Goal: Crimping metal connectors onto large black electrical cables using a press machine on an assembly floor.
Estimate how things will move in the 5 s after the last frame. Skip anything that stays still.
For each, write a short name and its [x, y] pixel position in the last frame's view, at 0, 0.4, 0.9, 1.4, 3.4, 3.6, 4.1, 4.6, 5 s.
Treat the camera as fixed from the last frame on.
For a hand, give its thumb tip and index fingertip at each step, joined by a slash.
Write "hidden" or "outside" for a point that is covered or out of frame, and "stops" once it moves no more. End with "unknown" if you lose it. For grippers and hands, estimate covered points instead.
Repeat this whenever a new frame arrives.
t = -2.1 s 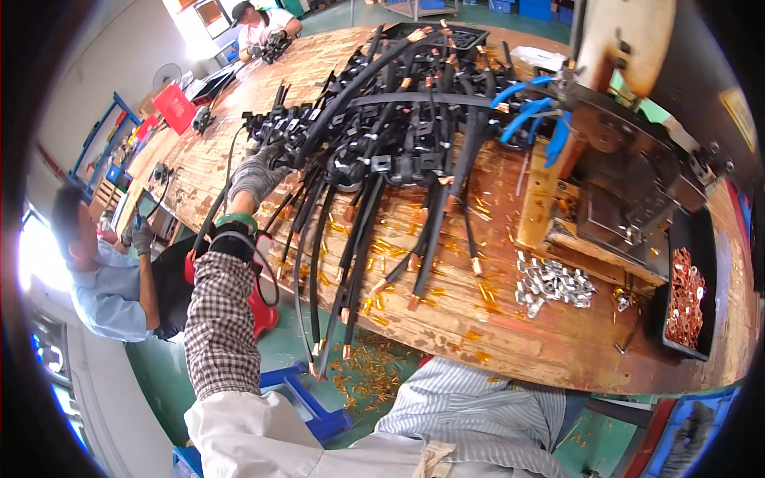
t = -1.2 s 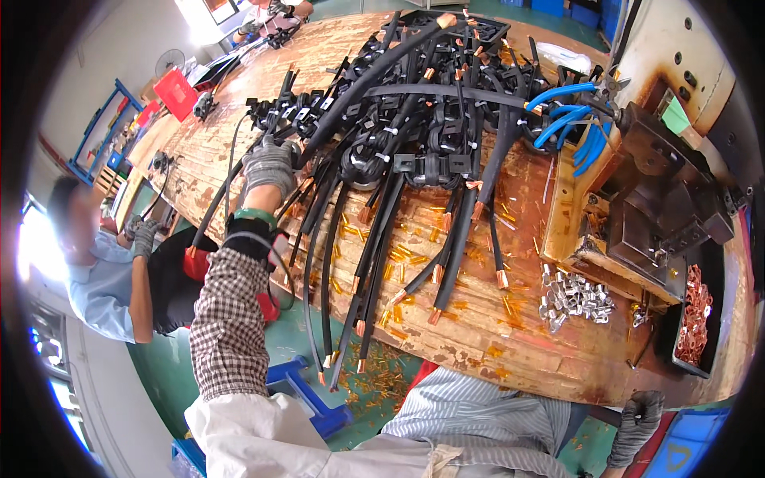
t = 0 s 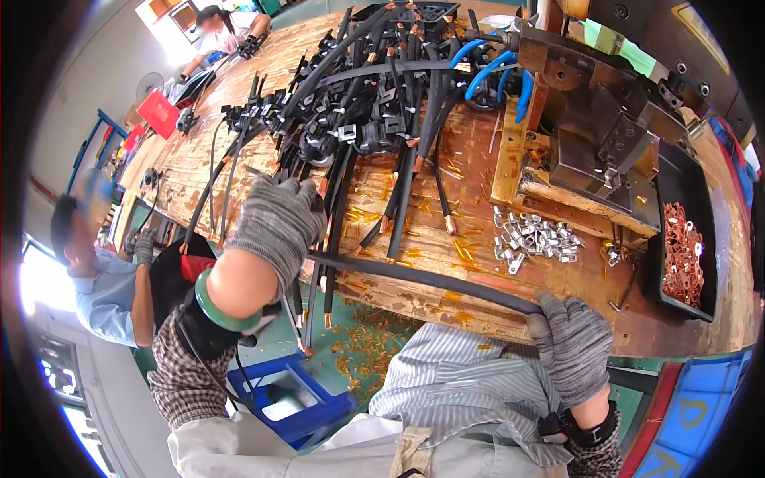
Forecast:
black cable assembly with ring core: [308, 221] [307, 201] [306, 199] [312, 202] [352, 192] [354, 189] [345, 192] [346, 192] [401, 196]
copper ring terminal: hidden hidden hidden hidden [619, 272] [562, 258] [562, 260] [556, 262] [584, 222]
left hand: [302, 231]/[305, 225] [300, 200]/[312, 199] [500, 287]/[512, 254] [522, 284]/[514, 273] [543, 255]/[550, 235] [542, 254]/[553, 238] [544, 260]/[550, 246] [513, 262]/[511, 233] [506, 196]/[477, 197]
right hand: [536, 320]/[546, 296] [504, 287]/[511, 277] [506, 290]/[512, 276] [532, 316]/[540, 311] [640, 278]/[636, 268] [579, 266]/[575, 257] [574, 264]/[568, 249] [565, 267]/[560, 255] [596, 228]/[588, 218]

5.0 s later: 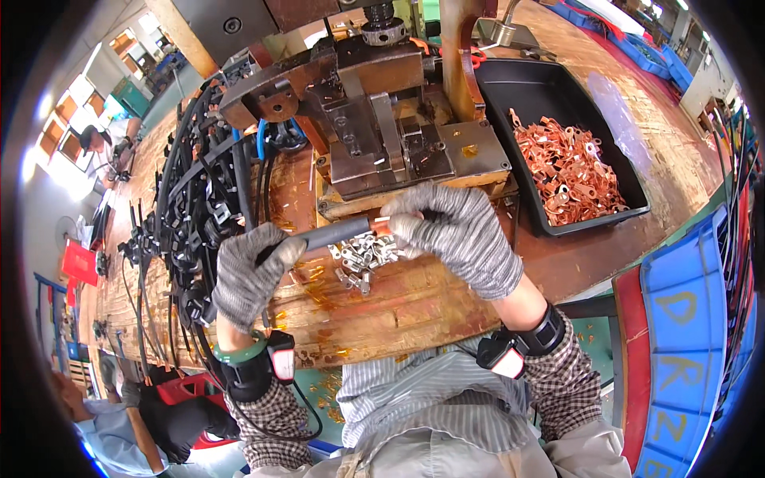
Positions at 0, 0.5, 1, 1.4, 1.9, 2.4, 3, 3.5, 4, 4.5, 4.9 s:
black cable assembly with ring core: [203, 299] [191, 298] [192, 312] [169, 300] [178, 238] [181, 243] [206, 218] [207, 209] [198, 219] [193, 233] [182, 242]
copper ring terminal: [382, 225] [397, 206] [410, 266] [423, 272] [416, 185] [392, 194] [402, 156] [403, 147] [394, 154] [385, 186] [341, 207]
left hand: [300, 242]/[288, 251] [323, 230]/[308, 236] [196, 300]/[170, 290] [175, 290]/[160, 269] [193, 199]/[186, 192] [303, 211]/[301, 198] [308, 183]/[307, 173] [297, 178]/[297, 171] [299, 180]/[297, 173] [298, 200]/[294, 196] [251, 248]/[243, 216]
right hand: [398, 223]/[389, 217] [411, 203]/[408, 193] [424, 270]/[420, 257] [436, 274]/[435, 261] [431, 183]/[428, 173] [408, 193]/[404, 185] [427, 145]/[423, 137] [419, 139]/[415, 133] [475, 108]/[475, 107] [471, 131]/[476, 142] [380, 262]/[388, 260]

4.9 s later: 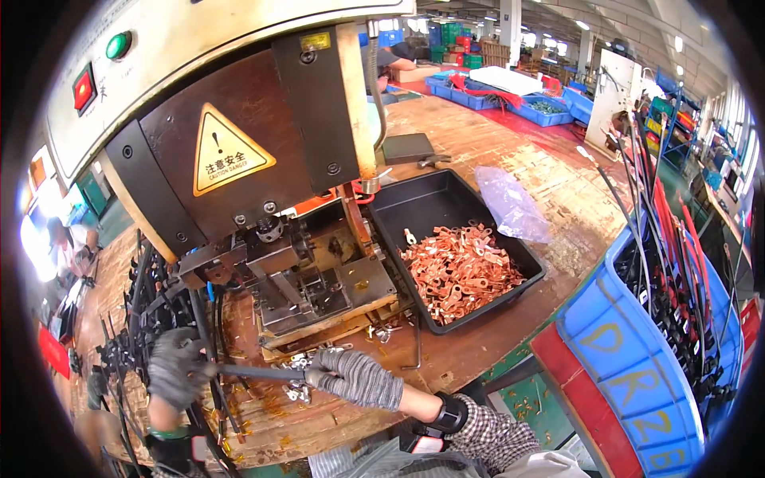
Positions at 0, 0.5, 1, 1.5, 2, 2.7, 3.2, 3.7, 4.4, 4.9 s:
black cable assembly with ring core: [161, 364] [152, 357] [95, 350] [156, 447] [233, 432] [246, 412] stops
copper ring terminal: [277, 338] [252, 354] [233, 366] hidden hidden hidden hidden hidden hidden hidden
silver cable lug: hidden hidden hidden hidden hidden [336, 350] [340, 358] [345, 357] [354, 387] [355, 386]
left hand: [214, 372]/[204, 347] [172, 362]/[160, 333] [95, 346]/[81, 326] [103, 403]/[107, 386] [198, 407]/[199, 396] [334, 420]/[326, 397] [326, 413]/[325, 402] [333, 402]/[333, 386] [338, 397]/[338, 380] [342, 397]/[341, 379]
right hand: [309, 378]/[317, 375] [300, 415]/[301, 411] [320, 420]/[307, 402] outside/[242, 445] [316, 448]/[313, 426] [344, 427]/[355, 420] [350, 375]/[347, 360] [358, 358]/[351, 350] [366, 386]/[357, 382] [366, 384]/[357, 380]

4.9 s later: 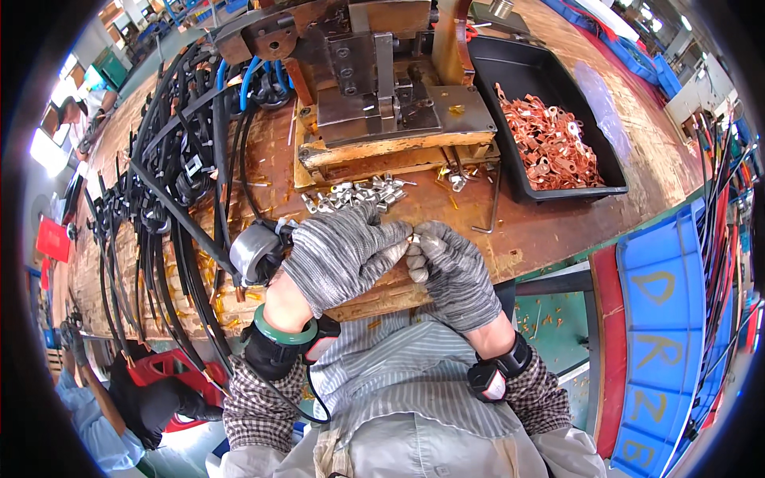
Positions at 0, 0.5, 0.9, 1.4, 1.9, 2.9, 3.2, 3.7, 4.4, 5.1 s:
black cable assembly with ring core: [257, 252] [257, 253] [260, 251] [260, 246] [210, 196] [215, 140] [214, 138] [212, 141] [207, 149] [294, 329]
silver cable lug: [414, 238] [415, 241] [400, 240] [401, 240] [398, 127] [381, 109] [378, 108] [376, 107] [371, 116] hidden
left hand: [395, 249]/[397, 226] [401, 252]/[404, 227] [388, 253]/[391, 218] [276, 261]/[242, 236] [218, 206]/[181, 187] [212, 149]/[193, 139] [213, 149]/[188, 141] [207, 152]/[188, 140] [213, 150]/[197, 141] [278, 348]/[271, 350]
right hand: [428, 239]/[414, 232] [428, 238]/[417, 234] [414, 242]/[407, 232] [418, 239]/[408, 234] [424, 123]/[414, 115] [398, 95]/[395, 89] [397, 92]/[394, 88] [394, 95]/[395, 91] [486, 111]/[484, 107] [418, 299]/[394, 240]

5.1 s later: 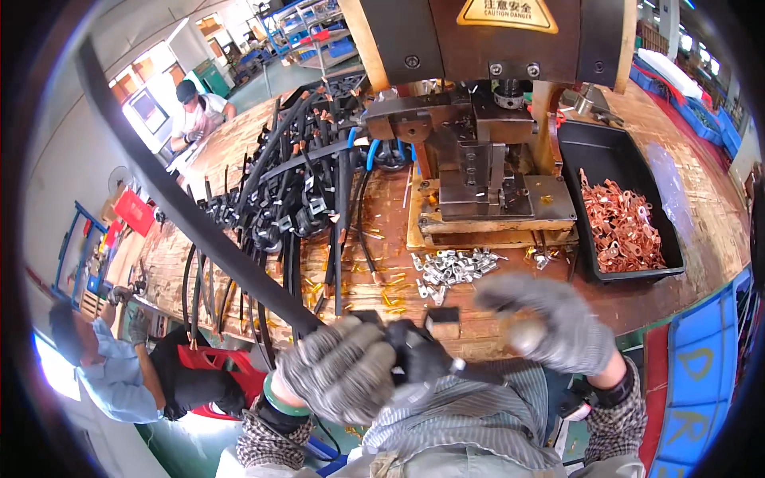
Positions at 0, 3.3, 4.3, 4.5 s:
black cable assembly with ring core: [308, 215] [307, 213] [353, 316] [372, 278]
left hand: [383, 364]/[377, 364] [315, 231]/[305, 204] [358, 333]/[373, 323] [405, 354]/[434, 325]
right hand: [506, 341]/[493, 298] [705, 382]/[719, 344] [459, 369]/[458, 351] [449, 348]/[449, 332]

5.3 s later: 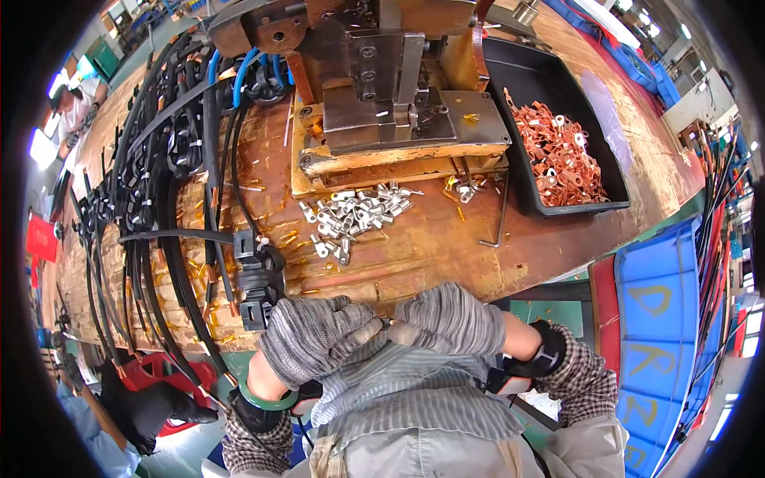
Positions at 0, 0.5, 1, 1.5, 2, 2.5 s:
silver cable lug: hidden [414, 186] [409, 277] stops
left hand: [370, 336]/[371, 322] [382, 301]/[385, 276] [378, 282]/[380, 265] [386, 289]/[391, 266] stops
right hand: [399, 341]/[404, 322] [419, 195]/[429, 180] [429, 290]/[424, 271] [427, 282]/[415, 277] [430, 274]/[413, 274] [431, 272]/[415, 275]

